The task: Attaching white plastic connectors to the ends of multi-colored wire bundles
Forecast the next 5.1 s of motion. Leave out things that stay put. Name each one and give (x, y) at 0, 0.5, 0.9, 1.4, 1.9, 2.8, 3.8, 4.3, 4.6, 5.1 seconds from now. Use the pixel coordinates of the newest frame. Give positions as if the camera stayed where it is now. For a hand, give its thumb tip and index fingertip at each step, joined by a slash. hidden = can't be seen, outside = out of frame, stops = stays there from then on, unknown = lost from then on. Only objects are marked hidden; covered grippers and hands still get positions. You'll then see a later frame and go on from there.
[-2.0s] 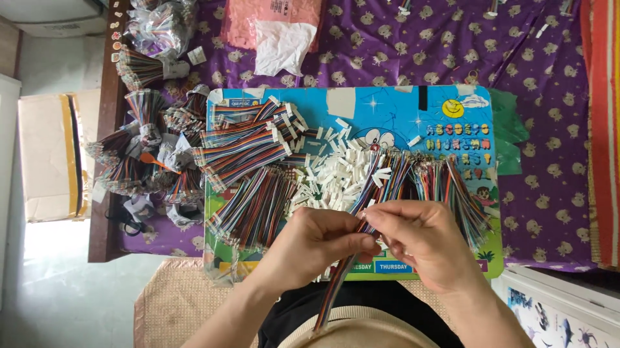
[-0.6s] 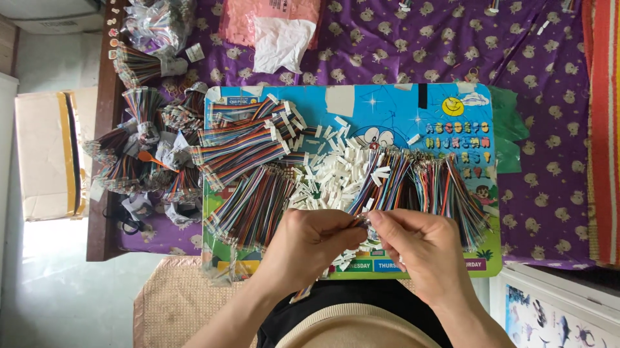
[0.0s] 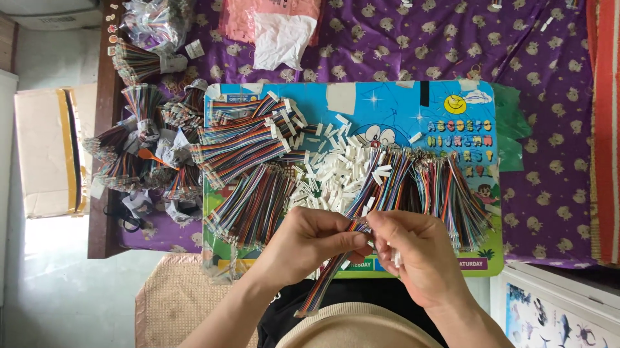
multi-colored wire ribbon: (331, 268) (334, 275) (322, 260) (312, 279) (298, 276) (294, 276) (294, 276) (296, 272) (297, 270) (301, 271)
handful of white plastic connectors: (397, 258) (392, 253) (399, 251) (390, 246) (401, 264) (400, 263) (399, 267) (401, 263) (399, 260) (399, 256)
white plastic connector: hidden hidden hidden (373, 244) (360, 252) stops
left hand: (365, 241)/(365, 251) (364, 242)/(370, 251) (354, 234)/(360, 241) (358, 268)/(359, 277) (344, 267)/(345, 274) (342, 273)/(335, 279) (344, 273)/(339, 280) (346, 267)/(342, 274) (347, 265)/(346, 271) (352, 266)/(349, 274)
right hand: (374, 222)/(376, 243) (362, 218)/(353, 220) (384, 233)/(358, 218) (366, 258)/(349, 229) (367, 251)/(351, 244) (362, 261)/(353, 252) (364, 262)/(354, 257) (363, 258)/(356, 257) stops

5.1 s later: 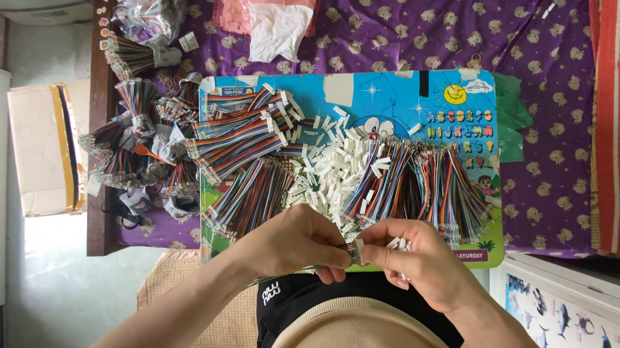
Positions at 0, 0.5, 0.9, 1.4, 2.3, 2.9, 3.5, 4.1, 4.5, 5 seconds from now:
multi-colored wire ribbon: (299, 267) (302, 262) (304, 259) (297, 254) hidden hidden hidden hidden hidden hidden
multi-colored wire ribbon: hidden hidden hidden hidden hidden hidden (329, 223) (338, 206) (341, 217) (333, 261)
handful of white plastic connectors: (398, 250) (396, 251) (394, 248) (388, 242) (390, 258) (388, 260) (374, 275) (381, 254) (384, 261) hidden
white plastic connector: (359, 251) (360, 247) (360, 245) (353, 236) hidden hidden hidden hidden hidden hidden
left hand: (350, 262)/(347, 270) (349, 254)/(347, 273) (346, 246)/(335, 267) (342, 242)/(325, 254) (255, 209)/(251, 229) (269, 204)/(271, 215) (317, 207)/(320, 215) (352, 225)/(360, 222) (344, 206)/(355, 208) (374, 228)/(369, 237)
right hand: (359, 254)/(357, 249) (362, 249)/(357, 245) (359, 249)/(357, 246) (356, 240)/(353, 235) (363, 228)/(350, 230) (360, 231)/(347, 238) (346, 252)/(342, 259) (345, 260)/(366, 282) (348, 267)/(357, 287) (371, 211)/(363, 215)

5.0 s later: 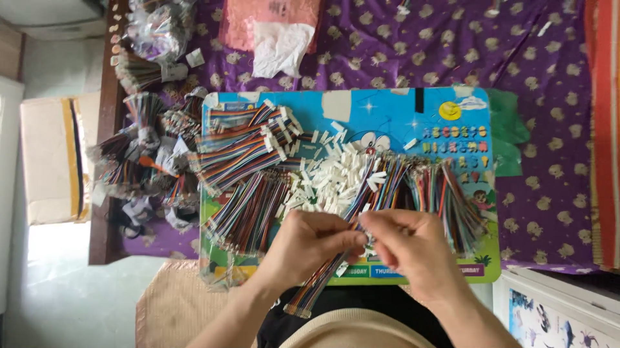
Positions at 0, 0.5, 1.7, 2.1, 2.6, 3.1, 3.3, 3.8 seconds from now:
multi-colored wire ribbon: (327, 272) (323, 275) (317, 271) (314, 271) (313, 271) (316, 271) (316, 274) (312, 286)
handful of white plastic connectors: hidden hidden (378, 278) (376, 274) (381, 267) (382, 269) (381, 270) (389, 269)
left hand: (366, 241)/(362, 249) (359, 246)/(364, 248) (345, 239)/(353, 254) (341, 244)/(347, 253) (339, 244)/(345, 255) (344, 244)/(349, 256) (343, 245)/(349, 256) (348, 276)/(350, 288)
right hand: (366, 223)/(358, 227) (363, 215)/(351, 234) (356, 220)/(332, 227) (361, 224)/(327, 229) (358, 232)/(357, 244) (358, 233)/(359, 252) (361, 236)/(355, 242) (359, 250)/(350, 239)

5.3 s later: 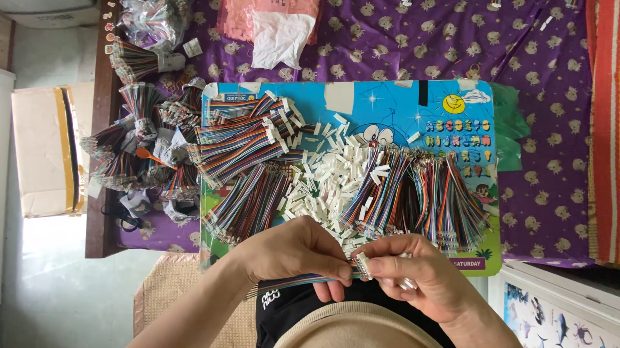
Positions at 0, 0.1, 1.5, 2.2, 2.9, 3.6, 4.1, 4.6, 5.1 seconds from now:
multi-colored wire ribbon: (303, 278) (302, 278) (302, 274) (300, 274) (290, 269) (292, 275) (291, 271) (225, 147) (221, 144)
handful of white plastic connectors: (406, 274) (404, 273) (391, 265) (388, 263) (384, 273) (387, 277) (383, 268) (387, 263) (387, 258)
white plastic connector: (364, 265) (362, 265) (354, 261) (352, 261) (345, 252) (349, 257) (346, 256) (276, 171) (223, 107)
left hand: (349, 276)/(349, 285) (349, 277)/(347, 286) (344, 271)/(339, 287) (346, 264)/(338, 282) (327, 245)/(334, 242) (324, 255)/(326, 262) (326, 252)/(324, 261) (273, 142)/(252, 162) (271, 242)/(274, 231)
right hand: (371, 267)/(357, 257) (370, 268)/(357, 258) (353, 262)/(350, 263) (349, 261)/(346, 259) (350, 254)/(349, 246) (356, 257)/(348, 247) (348, 258)/(343, 251) (365, 230)/(350, 228) (365, 229)/(352, 225)

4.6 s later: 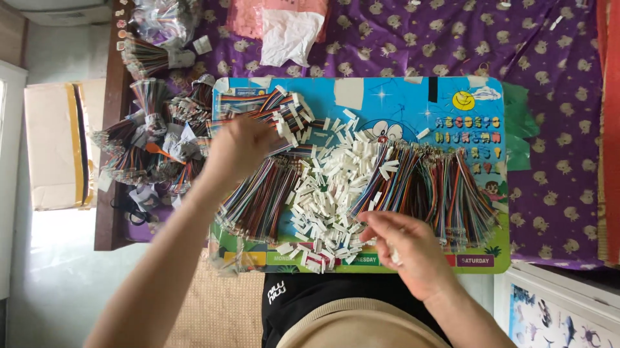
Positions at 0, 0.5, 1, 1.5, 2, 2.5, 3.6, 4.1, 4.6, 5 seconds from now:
multi-colored wire ribbon: hidden hidden hidden (329, 199) (328, 222) (332, 268) (336, 263) (334, 268) (322, 274) (322, 278)
handful of white plastic connectors: (396, 256) (396, 251) (386, 258) (368, 272) (379, 271) hidden (402, 278) (403, 285) (390, 265) (394, 278)
white plastic connector: (289, 163) (236, 99) stops
left hand: (283, 136)/(262, 155) (279, 236)/(282, 225) (261, 230)/(266, 218) (324, 248)/(326, 224) (327, 198)/(339, 210) (375, 235)/(380, 244) (368, 241)/(371, 246) (365, 249)/(369, 255) (354, 254)/(357, 263) (357, 266)/(364, 269)
right hand: (374, 223)/(359, 221) (374, 222)/(361, 219) (363, 233)/(351, 234) (334, 250)/(327, 251) (347, 275)/(365, 298) (373, 213)/(355, 213) (374, 224)/(364, 237) (380, 227)/(357, 233) (371, 237)/(359, 227) (367, 247)/(354, 241)

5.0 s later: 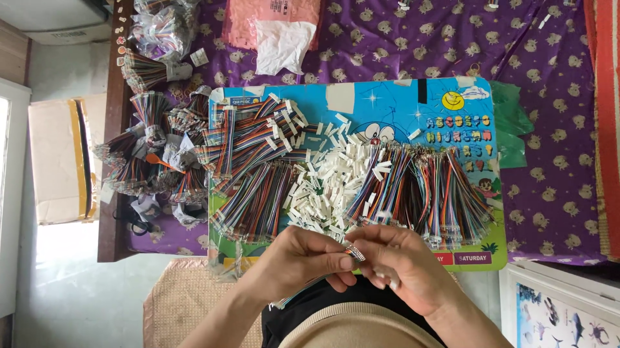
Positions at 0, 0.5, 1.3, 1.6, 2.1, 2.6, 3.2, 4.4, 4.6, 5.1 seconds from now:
multi-colored wire ribbon: (315, 277) (298, 279) (299, 272) (301, 273) (304, 268) (298, 273) (290, 268) (298, 241) (304, 236) (299, 231)
handful of white plastic connectors: (387, 276) (395, 275) (399, 257) (403, 259) (402, 249) (395, 254) (387, 259) (392, 246) (390, 245) (385, 241)
white plastic connector: (349, 243) (358, 254) (363, 259) (363, 259) (363, 244) (357, 249) (349, 256) (361, 240) (360, 241) (355, 238)
left hand: (349, 264)/(357, 268) (346, 275)/(346, 284) (351, 266)/(346, 278) (353, 272)/(345, 282) (355, 252)/(352, 273) (352, 265)/(343, 289) (332, 259)/(320, 285) (352, 260)/(344, 263) (344, 251)/(340, 255) (346, 248)/(342, 250)
right hand: (360, 246)/(347, 240) (366, 261)/(358, 249) (367, 263)/(364, 255) (367, 262)/(366, 258) (365, 248)/(362, 244) (350, 265)/(334, 257) (348, 262)/(345, 256) (365, 238)/(361, 232) (365, 240)/(360, 234) (359, 238)/(356, 232)

